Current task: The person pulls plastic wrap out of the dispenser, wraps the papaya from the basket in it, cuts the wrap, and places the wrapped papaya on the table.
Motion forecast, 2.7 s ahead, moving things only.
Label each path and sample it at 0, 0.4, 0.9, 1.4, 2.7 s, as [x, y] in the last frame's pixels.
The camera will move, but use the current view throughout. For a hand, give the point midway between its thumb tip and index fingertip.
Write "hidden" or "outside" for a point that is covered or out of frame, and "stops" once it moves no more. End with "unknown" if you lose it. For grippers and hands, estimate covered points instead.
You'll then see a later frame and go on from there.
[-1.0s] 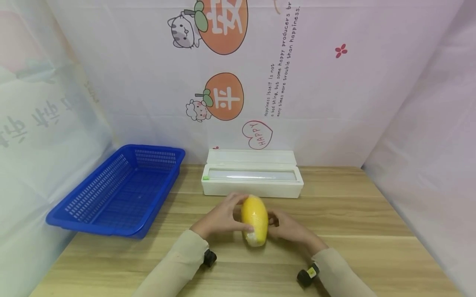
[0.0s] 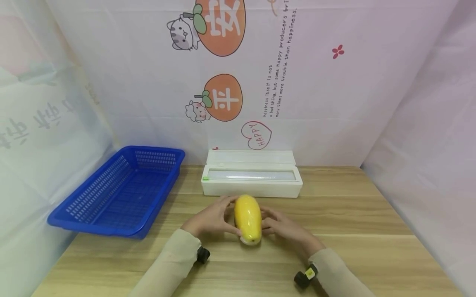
right hand: [264, 214] [265, 209] stops

